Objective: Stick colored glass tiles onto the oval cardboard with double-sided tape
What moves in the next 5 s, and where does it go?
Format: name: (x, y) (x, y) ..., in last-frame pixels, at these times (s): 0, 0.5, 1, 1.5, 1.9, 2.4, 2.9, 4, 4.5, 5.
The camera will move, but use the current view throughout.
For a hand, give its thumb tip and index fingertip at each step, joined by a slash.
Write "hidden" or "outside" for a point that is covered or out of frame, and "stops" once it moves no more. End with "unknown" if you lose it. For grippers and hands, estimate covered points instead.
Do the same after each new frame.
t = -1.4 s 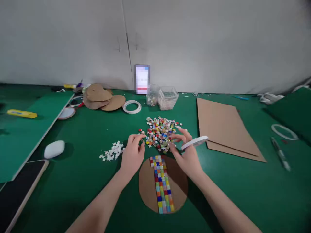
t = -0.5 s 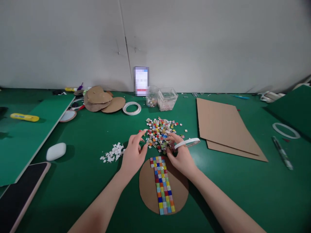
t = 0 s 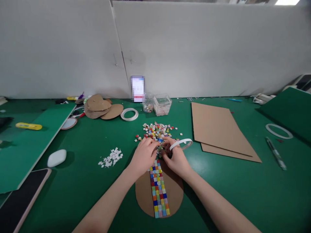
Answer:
white double-sided tape roll: (181, 145) (183, 146) (185, 145) (191, 145) (199, 140) (191, 138) (189, 137) (172, 148) stops
small glass tile: hidden hidden hidden hidden hidden hidden hidden (159, 152) (155, 150) (151, 148)
left hand: (155, 150)/(161, 147) (149, 151)/(152, 148) (150, 152)/(151, 151) (134, 140)/(135, 136) (135, 140)/(136, 134) (138, 140)/(137, 134) (137, 139)/(136, 134) (157, 148)/(159, 162) (159, 149)/(158, 165) (151, 144)/(148, 160)
right hand: (165, 152)/(162, 139) (167, 151)/(164, 140) (168, 148)/(166, 140) (172, 144)/(171, 134) (182, 137)/(183, 127) (179, 137)/(179, 129) (172, 140)/(173, 131) (161, 158)/(161, 152) (158, 159)/(161, 148) (160, 155)/(168, 154)

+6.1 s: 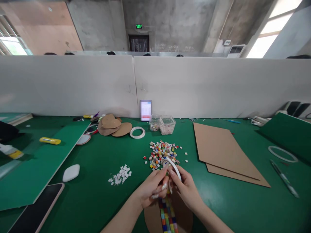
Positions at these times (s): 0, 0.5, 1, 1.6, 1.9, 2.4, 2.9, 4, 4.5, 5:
white double-sided tape roll: (172, 170) (163, 161) (157, 158) (148, 153) (148, 154) (150, 153) (155, 153) (175, 147) (162, 157) (161, 159)
left hand: (166, 166)/(164, 186) (154, 161)/(158, 171) (153, 161)/(154, 167) (148, 158)/(148, 164) (149, 159)/(148, 166) (149, 158)/(151, 161) (148, 156)/(148, 165) (163, 165)/(157, 178) (156, 164)/(157, 172) (161, 170)/(156, 178)
right hand: (169, 171)/(166, 171) (160, 162)/(157, 156) (154, 157)/(152, 154) (143, 155)/(148, 157) (143, 156)/(149, 159) (145, 153)/(147, 157) (151, 150)/(151, 155) (180, 138)/(175, 140) (153, 162)/(149, 153) (155, 162)/(151, 164)

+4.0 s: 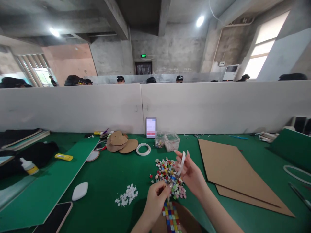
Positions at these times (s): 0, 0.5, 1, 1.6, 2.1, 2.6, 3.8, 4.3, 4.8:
white double-sided tape roll: (182, 164) (170, 174) (169, 176) (171, 171) (171, 174) (172, 171) (169, 171) (167, 172) (171, 172)
left hand: (171, 184)/(165, 198) (164, 183)/(165, 191) (169, 189)/(165, 197) (172, 187)/(169, 198) (172, 195)/(166, 202) (163, 179)/(167, 196) (163, 176)/(163, 186) (163, 177)/(161, 187) (160, 173)/(159, 185)
right hand: (186, 155)/(181, 157) (161, 179)/(156, 170) (163, 179)/(159, 181) (164, 173)/(161, 170) (164, 180)/(163, 176) (165, 172)/(162, 170) (165, 170)/(158, 168) (161, 173)/(157, 168) (167, 174)/(160, 169)

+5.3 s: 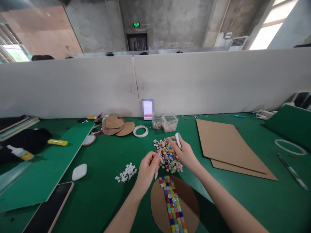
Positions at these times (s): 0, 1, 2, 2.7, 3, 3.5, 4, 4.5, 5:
white double-sided tape roll: (178, 142) (162, 156) (163, 156) (162, 156) (162, 156) (161, 156) (162, 156) stops
left hand: (159, 153)/(159, 162) (163, 158)/(162, 161) (158, 162)/(161, 165) (158, 163)/(158, 169) (159, 162)/(158, 170) (157, 160)/(157, 169) (158, 156)/(156, 166) (157, 154)/(154, 164) (157, 158)/(160, 164)
right hand: (170, 141)/(169, 141) (159, 155)/(165, 168) (159, 155)/(160, 167) stops

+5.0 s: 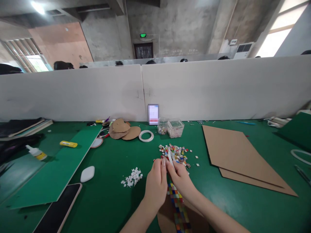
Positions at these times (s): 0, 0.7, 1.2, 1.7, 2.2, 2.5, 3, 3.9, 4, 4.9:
left hand: (164, 164)/(167, 170) (163, 166)/(163, 173) (166, 163)/(165, 173) (163, 159)/(161, 172) (165, 160)/(164, 173) (165, 159)/(166, 170) (164, 166)/(164, 169) (165, 166)/(165, 176) (164, 163)/(163, 175) outside/(53, 224)
right hand: (166, 161)/(167, 173) (165, 161)/(166, 173) (165, 162)/(166, 174) (166, 160)/(167, 171) (167, 160)/(166, 166) (167, 162)/(165, 166) (166, 167)/(165, 174) (167, 163)/(166, 172) (169, 160)/(172, 172) (166, 165)/(171, 178)

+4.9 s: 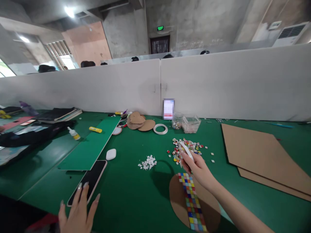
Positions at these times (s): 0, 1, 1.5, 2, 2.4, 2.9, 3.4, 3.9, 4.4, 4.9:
white double-sided tape roll: (186, 153) (186, 163) (210, 162) (241, 159) (200, 137) (196, 137) (198, 138) (201, 137) (204, 138) (203, 139)
small glass tile: hidden hidden hidden hidden (194, 135) (190, 139) (189, 138) (191, 137) stops
left hand: (92, 200)/(88, 185) (89, 197)/(87, 183) (132, 199)/(133, 181) (171, 159)/(171, 173) (192, 137)/(193, 146) (188, 140)/(189, 149) (187, 141)/(189, 147) (191, 136)/(190, 147) (193, 140)/(194, 147) (190, 138)/(190, 149)
right hand: (182, 152)/(185, 165) (184, 162)/(186, 180) unknown

